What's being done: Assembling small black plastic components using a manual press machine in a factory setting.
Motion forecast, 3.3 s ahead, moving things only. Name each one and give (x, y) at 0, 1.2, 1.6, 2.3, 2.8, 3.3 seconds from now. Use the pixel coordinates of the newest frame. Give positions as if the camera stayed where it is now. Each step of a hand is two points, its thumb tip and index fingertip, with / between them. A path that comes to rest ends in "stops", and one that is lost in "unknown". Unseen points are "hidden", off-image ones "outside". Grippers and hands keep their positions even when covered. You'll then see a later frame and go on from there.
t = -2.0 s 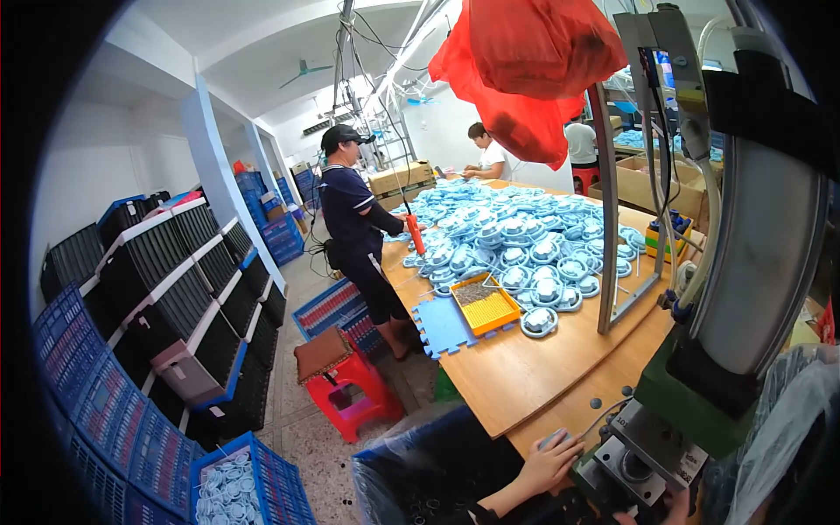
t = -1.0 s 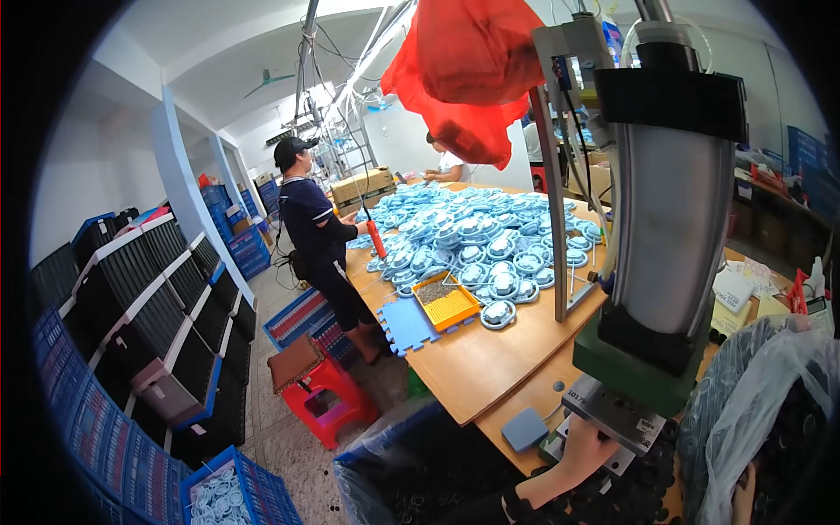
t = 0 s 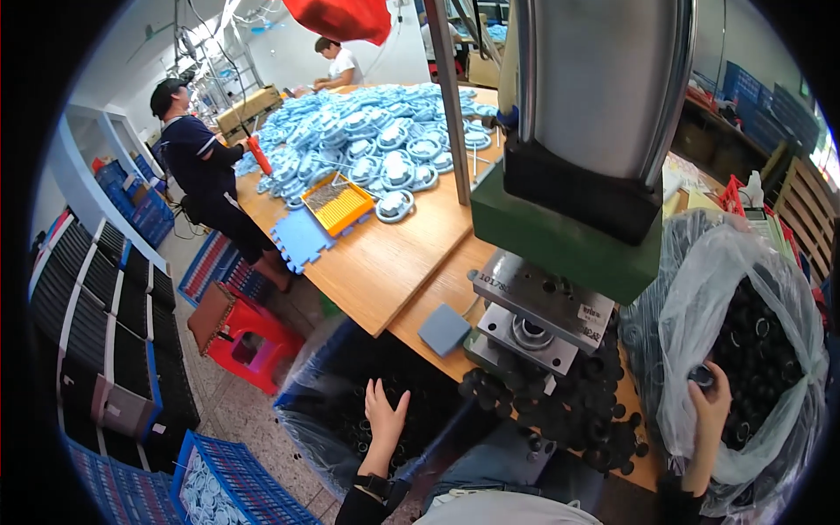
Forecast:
black plastic ring cap: (702, 377) hidden (524, 341) (533, 338) (410, 388) hidden
black plastic ring cap: hidden hidden hidden (690, 378) (524, 342) (530, 346)
left hand: (407, 395)/(377, 380) (463, 343)/(465, 317) (535, 344)/(521, 315) (554, 337)/(536, 308) (430, 391)/(404, 370) (464, 336)/(472, 315)
right hand: (690, 388)/(707, 362) (704, 381)/(718, 369) (676, 389)/(683, 380) (689, 395)/(717, 370) (522, 355)/(546, 326) (523, 352)/(549, 332)

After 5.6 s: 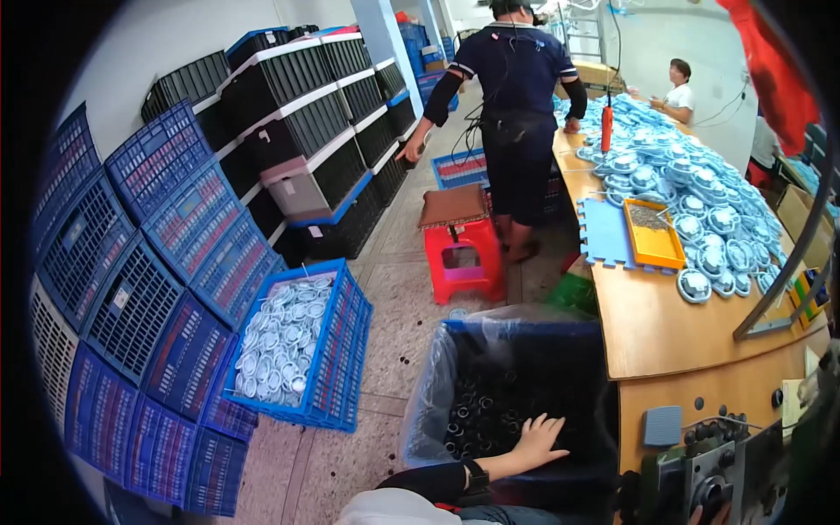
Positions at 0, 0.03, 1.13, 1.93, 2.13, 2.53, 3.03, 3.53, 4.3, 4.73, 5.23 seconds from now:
black plastic ring cap: (713, 496) (714, 496) (662, 487) (687, 483) (684, 475) (587, 428) hidden hidden hidden hidden hidden
black plastic ring cap: hidden hidden hidden hidden hidden hidden (692, 511) (690, 484) (684, 445) (690, 468) (548, 430)
left hand: (566, 450)/(561, 419) (566, 451)/(561, 417) (663, 426)/(674, 413) (694, 496)/(713, 467) (693, 483)/(706, 461) (590, 432)/(591, 399) (601, 430)/(605, 407) (639, 413)/(654, 405) (700, 451)/(715, 423) (700, 480)/(705, 455) (561, 438)/(555, 404)

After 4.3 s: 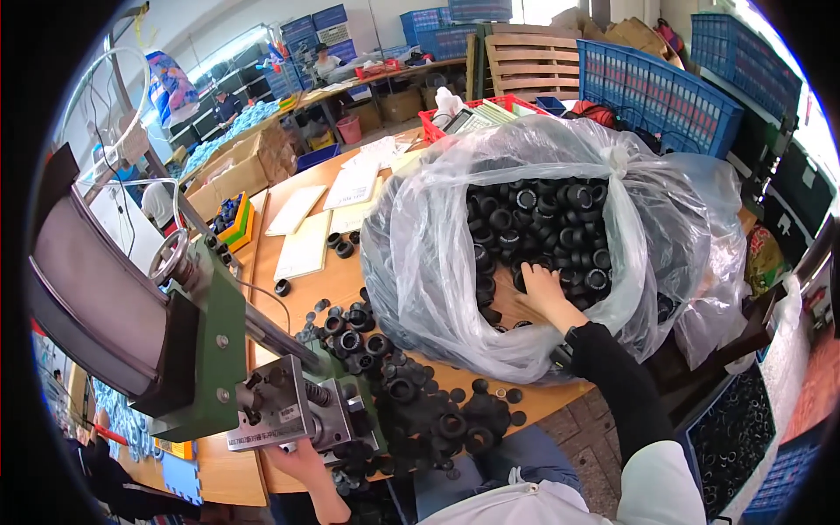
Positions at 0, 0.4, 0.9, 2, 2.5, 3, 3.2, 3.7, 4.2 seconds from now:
black plastic ring cap: (287, 446) (304, 436) outside hidden hidden hidden hidden hidden hidden
black plastic ring cap: (522, 280) (486, 291) (331, 428) (319, 439) (314, 441) hidden hidden hidden hidden
black plastic ring cap: hidden hidden hidden hidden (527, 311) (523, 290) (386, 383) (326, 433) (325, 429)
left hand: (292, 426)/(266, 417) (314, 419)/(291, 423) outside (309, 450)/(284, 440) (324, 424)/(297, 422) (341, 524)/outside (343, 516)/(329, 519) (341, 497)/(331, 496) (308, 481)/(300, 484)
right hand: (521, 294)/(525, 267) (486, 315)/(488, 271) (322, 439)/(309, 409) (554, 324)/(554, 311) (527, 327)/(524, 316) (527, 307)/(525, 285) (406, 395)/(382, 377) (332, 443)/(327, 416) (321, 438)/(325, 422)

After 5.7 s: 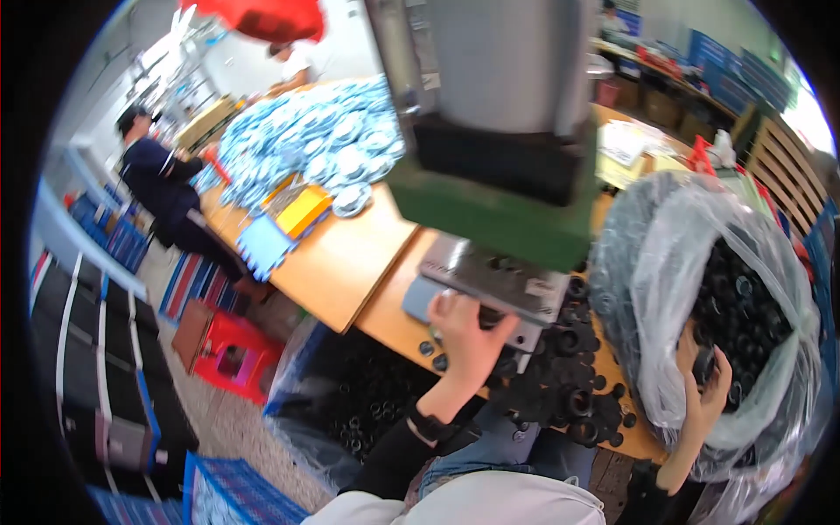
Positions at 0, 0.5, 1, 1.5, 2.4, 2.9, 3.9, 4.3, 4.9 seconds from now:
black plastic ring cap: (705, 366) (511, 323) (505, 320) (482, 323) (482, 313) (345, 373) hidden hidden hidden
left hand: (509, 312)/(488, 299) (374, 385)/(326, 376) (428, 304)/(424, 287) (431, 310)/(437, 303) (497, 322)/(464, 300) (354, 370)/(333, 362) (423, 303)/(426, 288) (483, 299)/(488, 287) (424, 316)/(425, 299)
right hand: (690, 377)/(715, 351) (492, 337)/(516, 304) (482, 321)/(501, 303) (675, 355)/(691, 337) (712, 326)/(714, 329) (539, 375)/(550, 354) (476, 314)/(492, 293) (467, 312)/(483, 280) (602, 373)/(632, 349)

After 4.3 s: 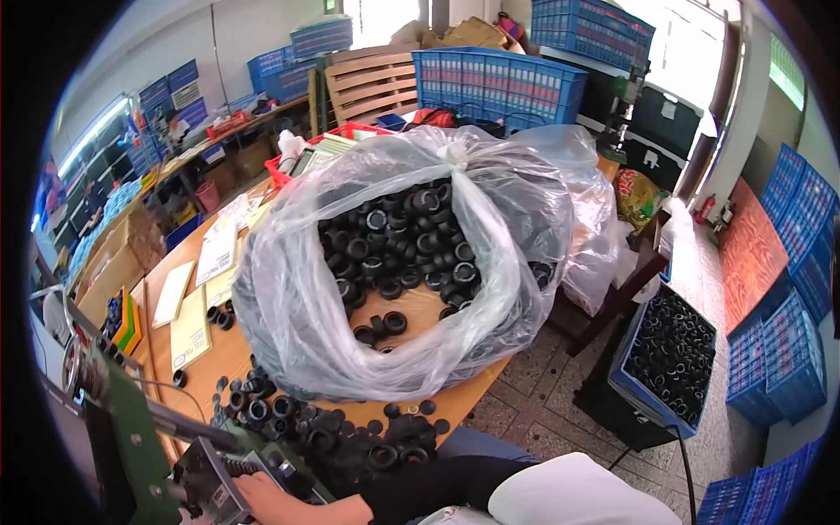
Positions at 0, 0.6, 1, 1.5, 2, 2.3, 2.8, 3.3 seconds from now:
black plastic ring cap: hidden hidden hidden (391, 325) (391, 315) (334, 398) (283, 504) (273, 507)
left hand: (278, 474)/(270, 463) outside/(262, 523) outside (237, 518)/(212, 521) (249, 498)/(233, 506) outside outside outside
right hand: outside/(230, 502) (344, 448)/(331, 412) (397, 332)/(391, 312) (391, 335)/(390, 308) (382, 324)/(380, 300) (334, 418)/(324, 378) (285, 519)/(260, 497) (268, 519)/(254, 498)

